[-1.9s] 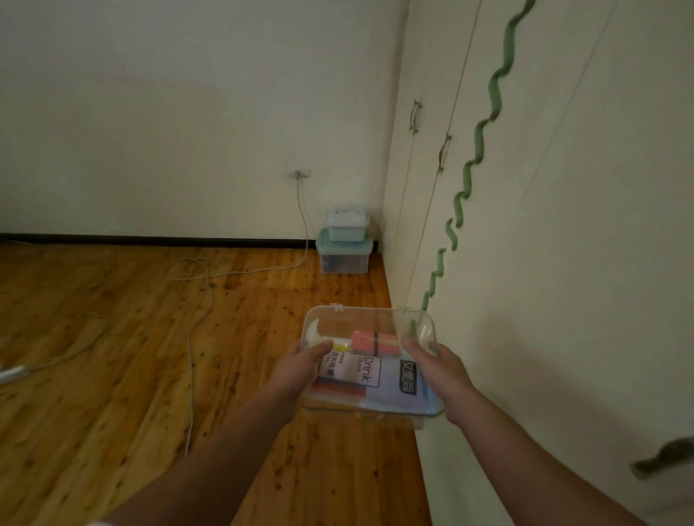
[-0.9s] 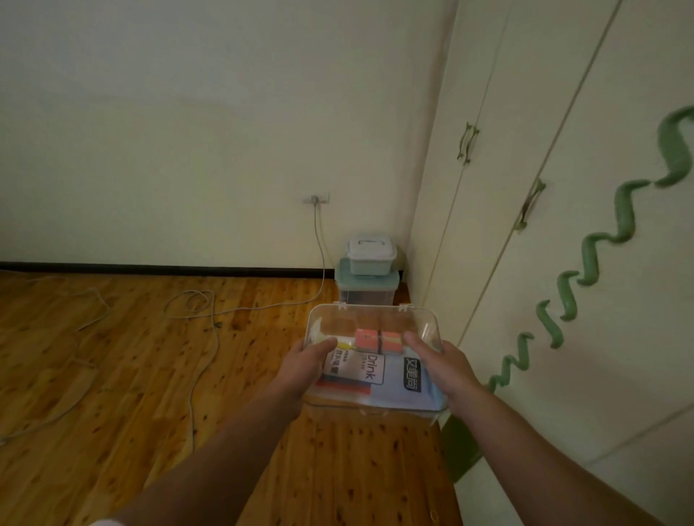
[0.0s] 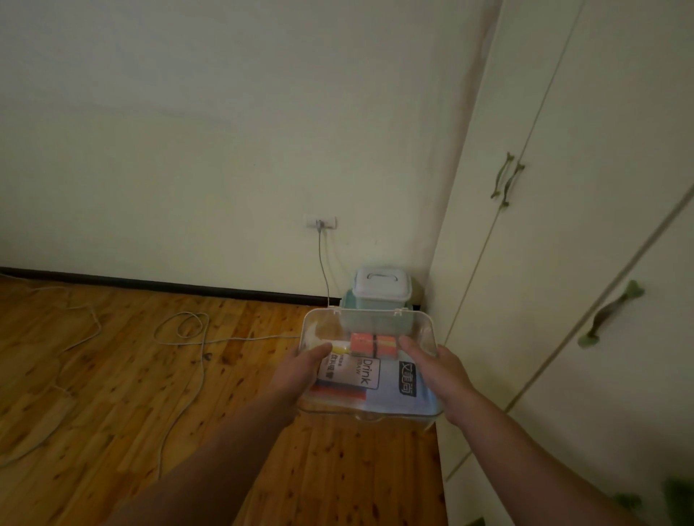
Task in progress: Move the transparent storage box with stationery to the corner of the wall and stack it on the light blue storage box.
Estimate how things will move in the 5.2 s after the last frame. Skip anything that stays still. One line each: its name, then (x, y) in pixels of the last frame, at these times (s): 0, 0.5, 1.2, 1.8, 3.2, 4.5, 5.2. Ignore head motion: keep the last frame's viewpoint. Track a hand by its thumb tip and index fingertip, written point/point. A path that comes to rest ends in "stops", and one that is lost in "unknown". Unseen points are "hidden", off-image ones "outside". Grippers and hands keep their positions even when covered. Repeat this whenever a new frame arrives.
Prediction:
transparent storage box with stationery: (369, 363) (373, 310) (379, 270) (392, 253) (387, 272) (383, 290) (383, 293)
left hand: (331, 347)/(326, 346) (338, 275)/(336, 277) (349, 228)/(349, 232) (376, 211)/(371, 216) (372, 231)/(370, 233) (369, 257)/(367, 256) (370, 255)/(368, 259)
right hand: (402, 336)/(407, 347) (392, 268)/(400, 284) (395, 228)/(407, 240) (412, 208)/(417, 220) (402, 230)/(405, 235) (396, 253)/(397, 255) (395, 255)/(400, 259)

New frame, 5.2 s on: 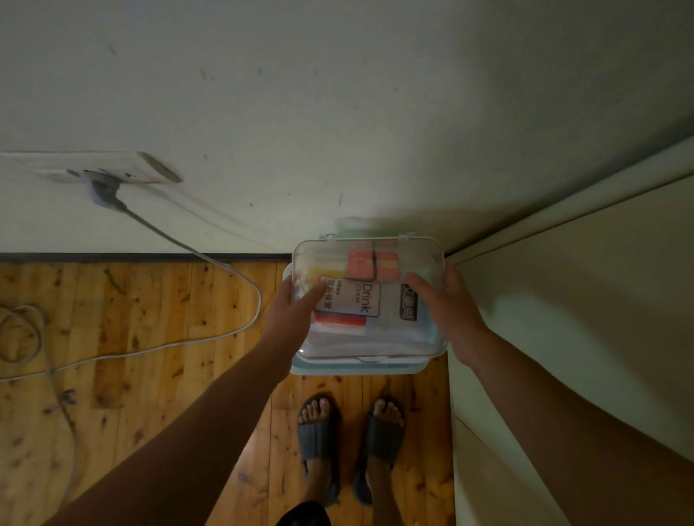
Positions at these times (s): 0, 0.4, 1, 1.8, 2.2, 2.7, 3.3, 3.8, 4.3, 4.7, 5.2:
left hand: (324, 281)/(321, 276) (314, 276)/(291, 268) (306, 284)/(268, 254) (211, 241)/(171, 144) unknown
right hand: (406, 271)/(421, 259) (416, 269)/(440, 260) (410, 276)/(432, 263) (383, 248)/(489, 151) unknown

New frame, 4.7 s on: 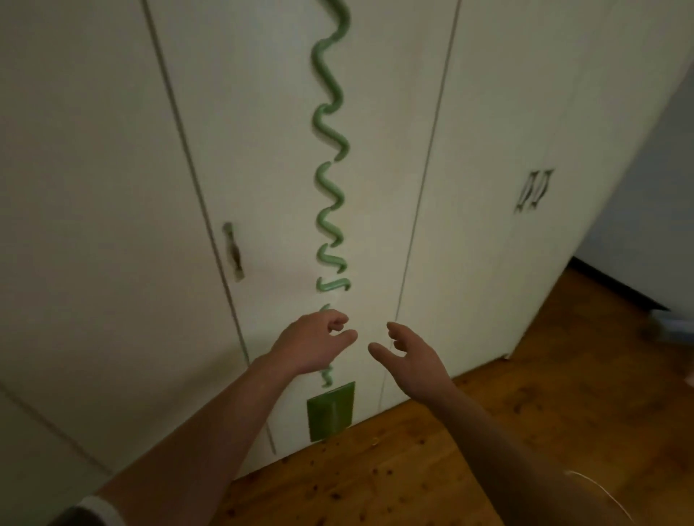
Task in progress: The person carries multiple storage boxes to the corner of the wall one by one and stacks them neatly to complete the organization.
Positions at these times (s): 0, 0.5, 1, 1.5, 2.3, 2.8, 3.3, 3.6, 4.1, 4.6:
left hand: (358, 330)/(348, 316) (516, 311)/(500, 301) (610, 306)/(592, 298) (630, 261)/(619, 258) outside outside outside outside outside outside
right hand: (369, 340)/(388, 318) (528, 320)/(538, 306) (622, 315)/(633, 310) (652, 269)/(672, 269) outside outside outside outside outside outside

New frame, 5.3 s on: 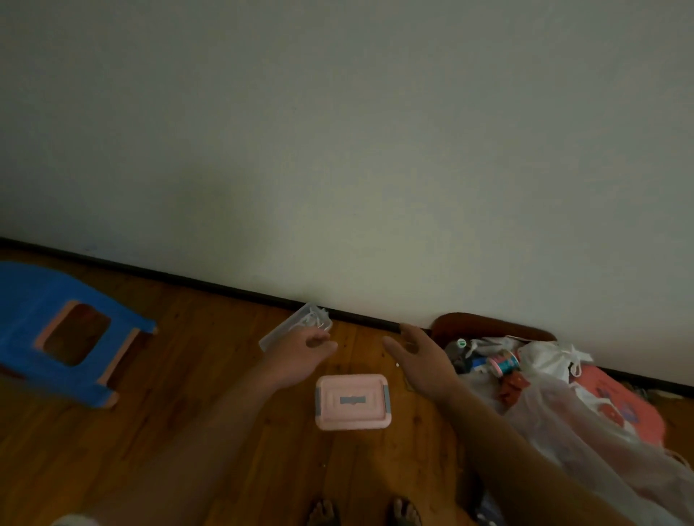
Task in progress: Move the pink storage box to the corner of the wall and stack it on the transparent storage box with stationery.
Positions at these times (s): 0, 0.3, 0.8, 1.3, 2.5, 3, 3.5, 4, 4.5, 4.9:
pink storage box with gray handle: (352, 401) (352, 401) (352, 401) (352, 401) (353, 403) (354, 398) (353, 386) (351, 367) (330, 335) (295, 326)
left hand: (334, 339)/(330, 329) (331, 349)/(326, 345) (340, 370)/(335, 364) (334, 378)/(325, 369) (338, 391)/(313, 381) (338, 385)/(309, 374) (330, 371)/(296, 358) (323, 355)/(279, 339) (292, 330)/(238, 306) (247, 323)/(188, 300)
right hand: (384, 335)/(400, 319) (379, 342)/(391, 328) (385, 360)/(394, 352) (378, 377)/(390, 370) (367, 393)/(387, 377) (369, 387)/(391, 369) (372, 371)/(398, 347) (372, 347)/(401, 318) (355, 309)/(392, 273) (318, 295)/(356, 263)

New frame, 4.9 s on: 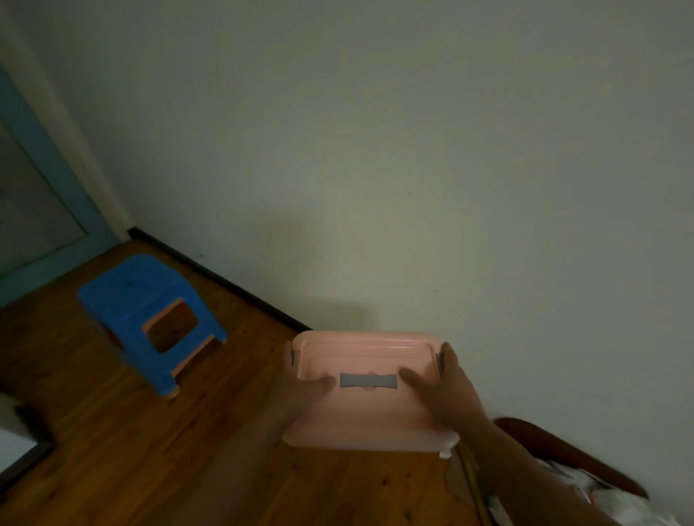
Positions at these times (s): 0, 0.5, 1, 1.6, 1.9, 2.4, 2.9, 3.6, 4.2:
pink storage box with gray handle: (369, 388) (305, 387) (228, 436) outside outside hidden hidden hidden hidden
left hand: (333, 374)/(288, 337) (271, 374)/(212, 339) (183, 440)/(103, 418) outside outside unknown
right hand: (399, 367)/(439, 345) (341, 356)/(375, 333) (265, 380)/(302, 330) outside/(142, 453) outside unknown

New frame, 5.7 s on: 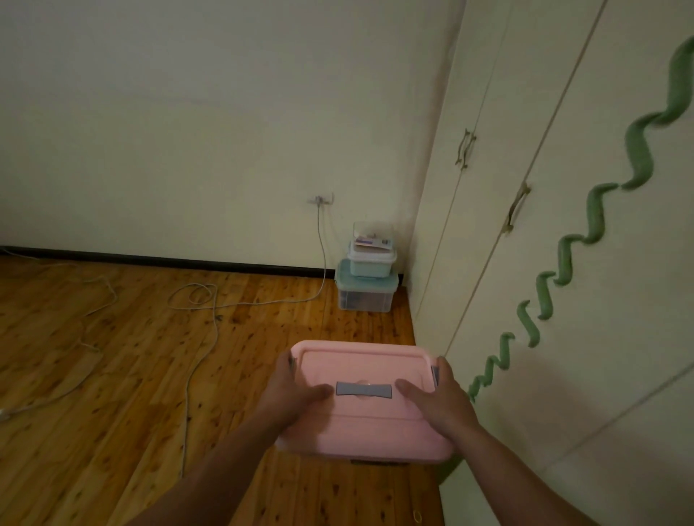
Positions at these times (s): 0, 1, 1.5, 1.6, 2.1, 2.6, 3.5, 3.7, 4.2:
pink storage box with gray handle: (364, 399) (343, 279) (363, 243) (366, 239) (374, 226) (368, 209) (365, 190) (370, 187) (377, 190)
left hand: (331, 386)/(297, 349) (322, 267)/(303, 251) (346, 232)/(328, 219) (350, 228)/(332, 216) (358, 217)/(338, 206) (354, 201)/(339, 193) (352, 182)/(334, 178) (357, 179)/(341, 176) (356, 175)/(348, 184)
right hand: (397, 377)/(434, 353) (365, 264)/(391, 260) (382, 230)/(403, 228) (385, 227)/(405, 226) (391, 214)/(406, 215) (383, 198)/(400, 199) (377, 180)/(392, 182) (383, 180)/(396, 180) (390, 181)/(401, 183)

